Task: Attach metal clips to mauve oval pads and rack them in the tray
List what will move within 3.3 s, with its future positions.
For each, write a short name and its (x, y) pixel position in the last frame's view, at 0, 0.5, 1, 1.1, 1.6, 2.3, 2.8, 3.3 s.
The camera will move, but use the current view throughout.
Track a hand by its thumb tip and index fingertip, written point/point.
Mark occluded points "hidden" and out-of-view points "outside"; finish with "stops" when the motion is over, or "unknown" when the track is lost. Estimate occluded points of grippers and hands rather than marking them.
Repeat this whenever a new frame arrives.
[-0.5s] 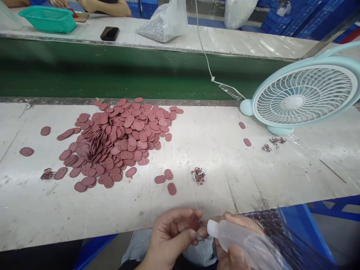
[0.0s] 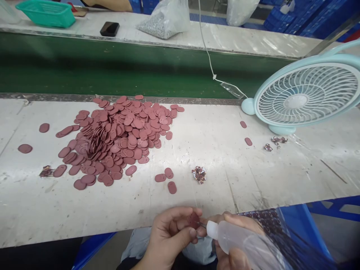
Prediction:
clear glue bottle with needle tip: hidden (255, 210) (247, 177) stops
mauve oval pad: (193, 220) (189, 219) (179, 218) (176, 217) (173, 214) (166, 208) (178, 215) (184, 220)
metal clip: hidden hidden hidden hidden (198, 171) (210, 186) (212, 210) (190, 216)
left hand: (198, 228)/(191, 213) (193, 227)/(186, 212) (169, 219)/(174, 216) (168, 214)/(171, 217) (168, 211)/(168, 209) (163, 204)/(164, 204) (177, 217)/(177, 206) (183, 227)/(182, 213)

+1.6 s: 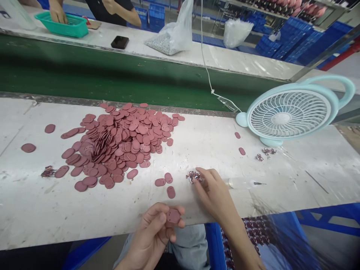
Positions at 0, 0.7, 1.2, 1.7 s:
mauve oval pad: (173, 216) (167, 211) (178, 217) (183, 222)
metal clip: (196, 176) (207, 191) (209, 213) (189, 218)
left hand: (169, 212)/(168, 212) (164, 206)/(164, 206) (177, 218)/(176, 209) (183, 227)/(181, 215)
right hand: (196, 180)/(194, 172) (213, 195)/(206, 192) (210, 211)/(203, 207) (189, 224)/(186, 221)

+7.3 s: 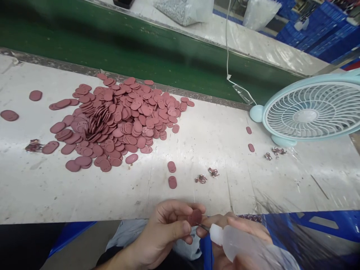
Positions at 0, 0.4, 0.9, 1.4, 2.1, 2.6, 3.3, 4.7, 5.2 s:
clear glue bottle with needle tip: hidden (244, 247) (254, 182) (257, 181) stops
mauve oval pad: (195, 218) (194, 216) (182, 207) (180, 206) (188, 212) (189, 213) (189, 210) (251, 257) (249, 255)
metal clip: (213, 173) (213, 173) (213, 173) (216, 173) (198, 216) (198, 215) (197, 210) (250, 254) (250, 251)
left hand: (194, 225)/(189, 214) (192, 224)/(187, 214) (179, 211)/(177, 204) (175, 208)/(175, 202) (188, 220)/(183, 220) (188, 220)/(183, 224) (188, 215)/(184, 224) unknown

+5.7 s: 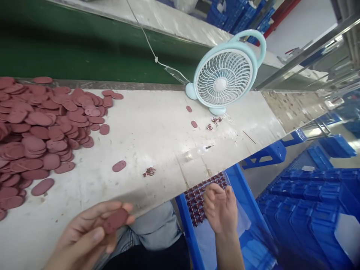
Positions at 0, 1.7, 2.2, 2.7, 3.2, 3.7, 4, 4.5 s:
clear glue bottle with needle tip: (195, 153) (155, 227) (184, 181) (192, 153) stops
mauve oval pad: hidden (97, 224) (99, 222) (92, 219) (100, 217) (108, 221) (108, 223) (102, 220)
metal clip: (149, 172) (149, 172) (149, 172) (149, 172) (146, 196) (129, 212) (130, 214) (132, 207)
right hand: (224, 184)/(210, 184) (146, 244)/(151, 205) (187, 178)/(175, 172) (170, 171)/(163, 161) (143, 198)/(139, 193) (125, 221)/(120, 214) (125, 223)/(120, 217) (123, 217)/(119, 214)

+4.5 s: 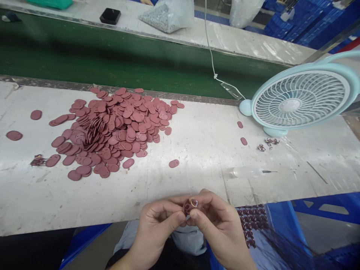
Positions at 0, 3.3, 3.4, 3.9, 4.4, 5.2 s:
mauve oval pad: (174, 164) hidden hidden hidden (160, 197) (155, 193)
metal clip: (272, 142) hidden hidden hidden (187, 183) (175, 173)
metal clip: (261, 148) hidden hidden hidden (198, 175) (183, 163)
right hand: (191, 211)/(189, 206) (261, 145)/(264, 143) (265, 151)/(267, 153) unknown

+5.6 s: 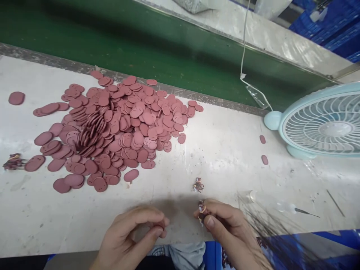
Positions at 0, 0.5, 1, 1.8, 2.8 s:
metal clip: (202, 211) (205, 217) (220, 222) (177, 238) (177, 238)
metal clip: (198, 184) (198, 184) (198, 184) (198, 187) (205, 210)
right hand: (204, 218)/(196, 215) (206, 222)/(198, 220) (221, 211)/(222, 236) (197, 192)/(198, 179) (207, 216)/(200, 209)

